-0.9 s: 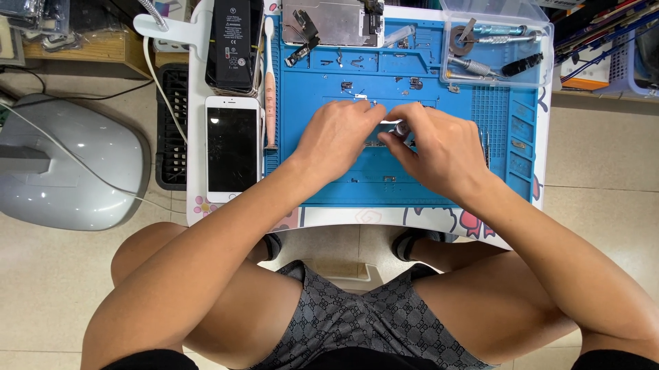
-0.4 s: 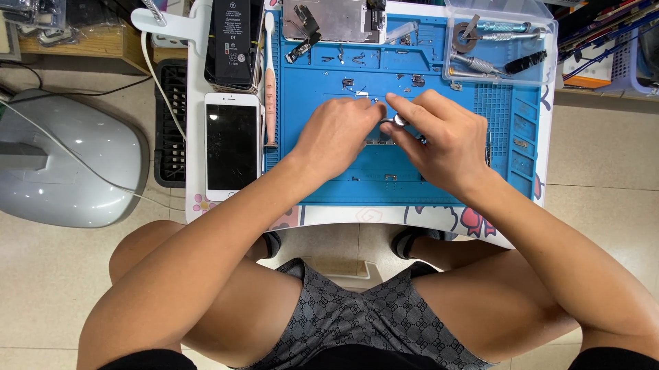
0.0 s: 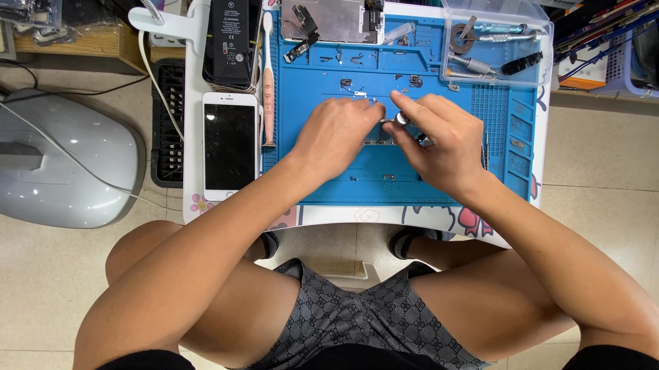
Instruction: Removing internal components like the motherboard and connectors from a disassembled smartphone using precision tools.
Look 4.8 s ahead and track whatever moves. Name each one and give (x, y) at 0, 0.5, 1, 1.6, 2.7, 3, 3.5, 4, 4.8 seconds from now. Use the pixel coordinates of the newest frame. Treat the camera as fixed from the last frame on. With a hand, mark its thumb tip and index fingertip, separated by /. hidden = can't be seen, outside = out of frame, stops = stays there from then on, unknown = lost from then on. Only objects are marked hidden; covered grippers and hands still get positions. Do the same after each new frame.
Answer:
silver precision screwdriver: (408, 125) (416, 131) (423, 140) hidden hidden hidden hidden hidden hidden
right hand: (395, 118)/(387, 96) (393, 122)/(393, 114) stops

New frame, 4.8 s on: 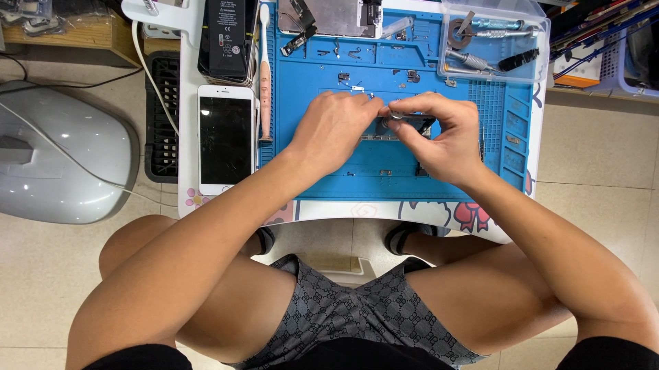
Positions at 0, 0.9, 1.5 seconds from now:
silver precision screwdriver: hidden (524, 26) (501, 49)
left hand: (354, 120)/(375, 111) (339, 118)/(360, 123) (342, 121)/(363, 120)
right hand: (393, 120)/(388, 107) (549, 22)/(560, 16) (520, 55)/(530, 45)

